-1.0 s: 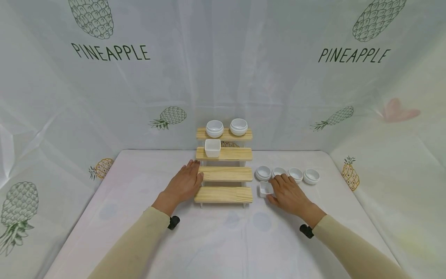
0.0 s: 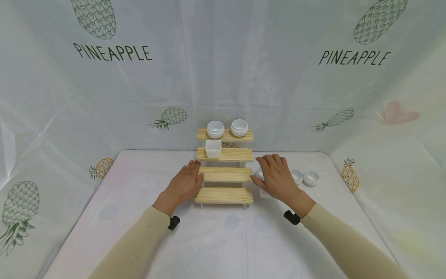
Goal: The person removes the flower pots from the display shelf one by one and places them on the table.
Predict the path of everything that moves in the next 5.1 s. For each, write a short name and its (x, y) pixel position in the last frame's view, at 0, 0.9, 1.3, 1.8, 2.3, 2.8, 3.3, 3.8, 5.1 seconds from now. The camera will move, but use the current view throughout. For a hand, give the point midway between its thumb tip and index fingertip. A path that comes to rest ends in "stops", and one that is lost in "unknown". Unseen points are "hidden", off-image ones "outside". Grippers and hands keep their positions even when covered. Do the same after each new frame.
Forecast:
square white pot: (213, 149) (212, 149) (212, 150) (214, 154) (220, 157) (239, 161) (268, 173) (285, 186) (282, 190)
right hand: (255, 170) (216, 148) (216, 148) (219, 155) (226, 158) (246, 163) (276, 175) (293, 188) (289, 191)

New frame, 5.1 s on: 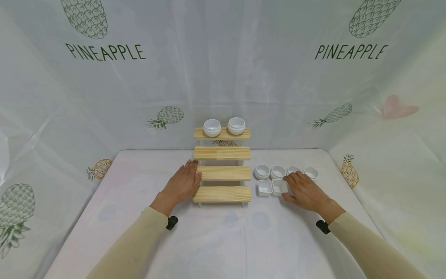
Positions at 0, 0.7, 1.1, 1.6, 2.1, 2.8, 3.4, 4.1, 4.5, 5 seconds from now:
round white pot: (236, 126) (236, 126) (236, 126) (235, 125) (236, 127) (238, 131) (245, 137) (264, 152) (278, 166) (297, 180)
right hand: (287, 188) (271, 160) (250, 133) (242, 130) (241, 130) (245, 134) (252, 139) (272, 155) (286, 170) (304, 185)

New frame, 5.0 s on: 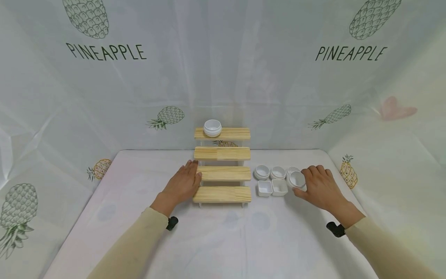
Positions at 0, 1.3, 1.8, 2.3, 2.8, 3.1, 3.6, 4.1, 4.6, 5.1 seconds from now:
round white pot: (297, 181) (296, 188) stops
round white pot: (213, 128) (213, 128) (213, 128) (213, 128) (213, 128) (213, 128) (212, 129) (210, 129) (213, 130) (230, 140)
right hand: (304, 185) (303, 192) (304, 191) (282, 164) (241, 138) (227, 131) (215, 130) (213, 131) (217, 132) (234, 142)

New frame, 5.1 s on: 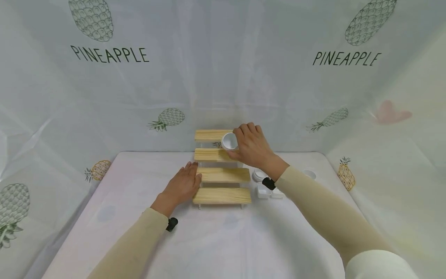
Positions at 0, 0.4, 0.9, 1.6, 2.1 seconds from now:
round white pot: (230, 142) (250, 153) (288, 167) (312, 186) (312, 189)
right hand: (233, 144) (253, 155) (293, 170) (320, 190) (319, 194)

